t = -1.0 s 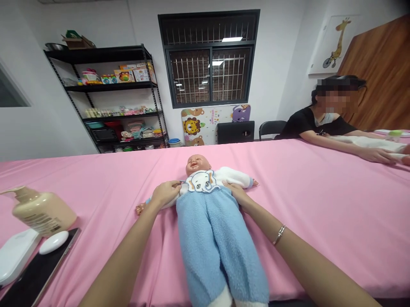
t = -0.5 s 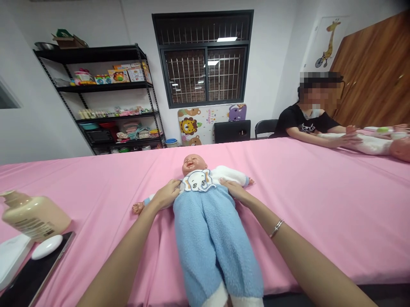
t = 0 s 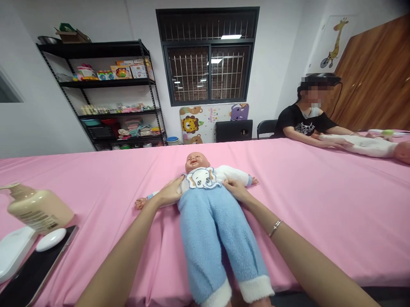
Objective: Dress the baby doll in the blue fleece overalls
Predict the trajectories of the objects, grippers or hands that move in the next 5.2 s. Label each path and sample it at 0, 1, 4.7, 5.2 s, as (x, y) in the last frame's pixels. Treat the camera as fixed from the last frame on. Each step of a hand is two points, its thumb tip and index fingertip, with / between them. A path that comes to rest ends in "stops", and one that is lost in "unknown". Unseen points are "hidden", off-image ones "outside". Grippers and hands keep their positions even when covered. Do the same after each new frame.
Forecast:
baby doll in blue fleece overalls: (205, 199) (206, 196) (222, 197) (224, 198)
left hand: (192, 194)/(189, 176) (190, 181)/(188, 189) (212, 181)/(206, 191) (205, 177)/(195, 173)
right hand: (222, 181)/(227, 187) (224, 180)/(230, 191) (209, 169)/(212, 152) (228, 173)/(236, 163)

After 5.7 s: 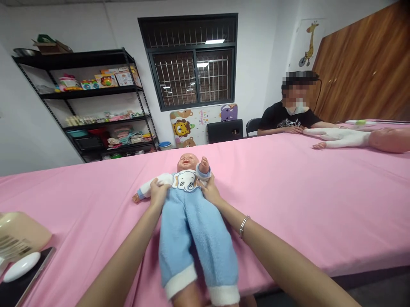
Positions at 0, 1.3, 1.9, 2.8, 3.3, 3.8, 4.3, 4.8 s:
baby doll in blue fleece overalls: (186, 201) (191, 202) (194, 197) stops
left hand: (168, 186)/(159, 178) (161, 185)/(161, 187) (164, 183)/(170, 186) (165, 187)/(167, 192) (166, 187)/(165, 198) (169, 188)/(166, 198) (168, 187)/(167, 195) (172, 187)/(171, 194)
right hand: (198, 183)/(206, 171) (217, 177)/(223, 185) (210, 184)/(220, 189) (161, 287)/(167, 285) (171, 232)/(183, 233) (191, 207)/(196, 210) (208, 184)/(212, 191) (211, 180)/(216, 187)

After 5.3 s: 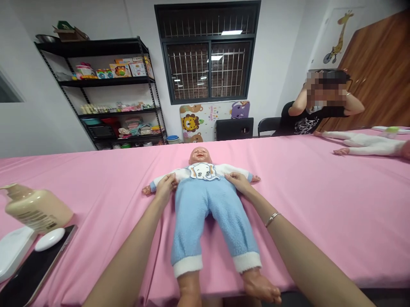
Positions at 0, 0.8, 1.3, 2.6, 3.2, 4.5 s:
left hand: (178, 174)/(178, 177) (183, 178)/(179, 178) (183, 172)/(185, 180) (189, 181)/(182, 191) (193, 190)/(196, 188) (192, 186)/(193, 187)
right hand: (225, 174)/(230, 182) (225, 174)/(231, 181) (225, 172)/(231, 180) (221, 183)/(227, 187) (220, 191)/(222, 188) (219, 186)/(223, 186)

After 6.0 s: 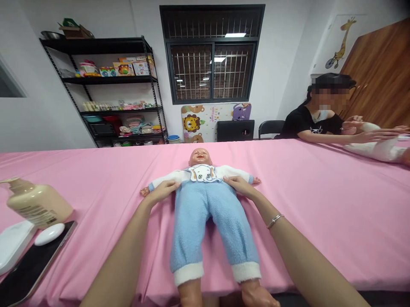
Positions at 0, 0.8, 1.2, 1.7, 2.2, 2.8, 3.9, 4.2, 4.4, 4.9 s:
left hand: (180, 187)/(180, 191) (177, 191)/(181, 191) (194, 177)/(194, 175) (196, 181)/(198, 175) (193, 178)/(193, 178) (181, 182)/(182, 180) (183, 183)/(184, 182) stops
right hand: (223, 178)/(232, 188) (228, 173)/(227, 179) (223, 174)/(219, 174) (219, 176)/(213, 172) (214, 180)/(213, 179) (225, 172)/(230, 182) (225, 179)/(227, 186) (226, 179)/(227, 184) (217, 179)/(216, 180) (175, 299)/(190, 292)

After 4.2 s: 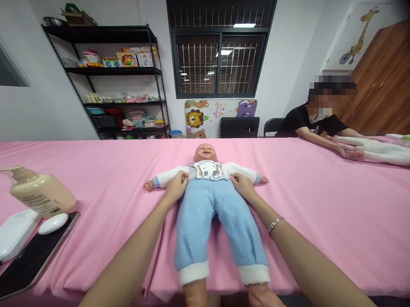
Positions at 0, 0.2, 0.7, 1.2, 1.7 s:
right hand: (230, 176)/(231, 180) (222, 175)/(222, 176) (179, 295)/(194, 289) (203, 193)/(199, 179) (216, 181)/(213, 170)

